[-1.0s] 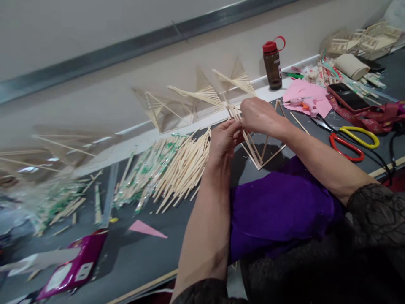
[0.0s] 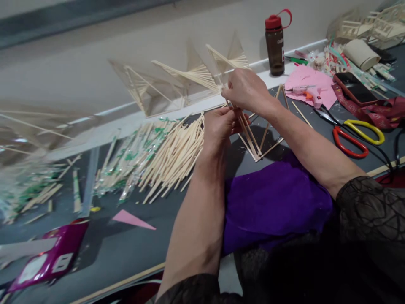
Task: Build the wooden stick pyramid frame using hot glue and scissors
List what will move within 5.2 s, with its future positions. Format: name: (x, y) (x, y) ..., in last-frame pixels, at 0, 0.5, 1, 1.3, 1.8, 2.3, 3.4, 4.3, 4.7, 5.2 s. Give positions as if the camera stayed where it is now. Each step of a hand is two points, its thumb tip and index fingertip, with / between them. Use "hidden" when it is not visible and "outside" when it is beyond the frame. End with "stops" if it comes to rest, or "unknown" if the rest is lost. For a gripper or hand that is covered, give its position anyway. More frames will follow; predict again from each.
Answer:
right hand: (227, 92)/(229, 93) (230, 90)/(226, 90) (234, 90)/(227, 90) (231, 90)/(226, 90) (227, 91)/(226, 91) (238, 83)/(232, 85) (238, 90)/(231, 92) (240, 91)/(232, 93) (231, 92)/(230, 96) (235, 96)/(230, 96)

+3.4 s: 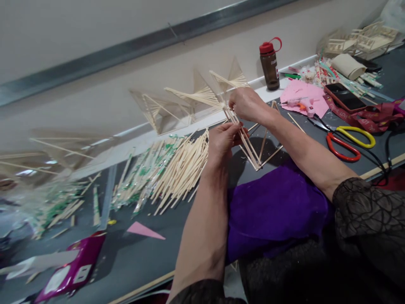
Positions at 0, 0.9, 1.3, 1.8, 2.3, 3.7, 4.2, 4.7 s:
right hand: (238, 106)/(231, 109) (239, 108)/(232, 110) (231, 109)/(231, 112) (235, 112)/(231, 112) (233, 113)/(229, 113) (240, 108)/(232, 110) (239, 108)/(232, 109) (241, 106)/(237, 110)

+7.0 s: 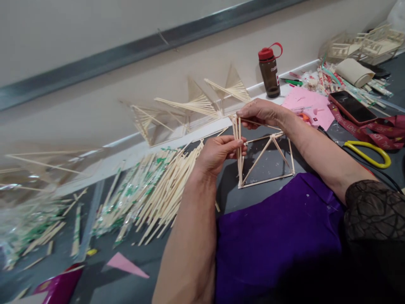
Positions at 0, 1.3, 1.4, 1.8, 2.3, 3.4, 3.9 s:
wooden stick pyramid frame: (264, 155) (264, 148) (263, 148) (264, 145) (266, 145) (265, 149) (265, 150)
left hand: (245, 142)/(245, 142) (243, 166)/(247, 157) (247, 168)/(250, 160) (250, 171)/(253, 164) (254, 170)/(253, 166) (254, 171)/(253, 170) (254, 172)/(253, 169)

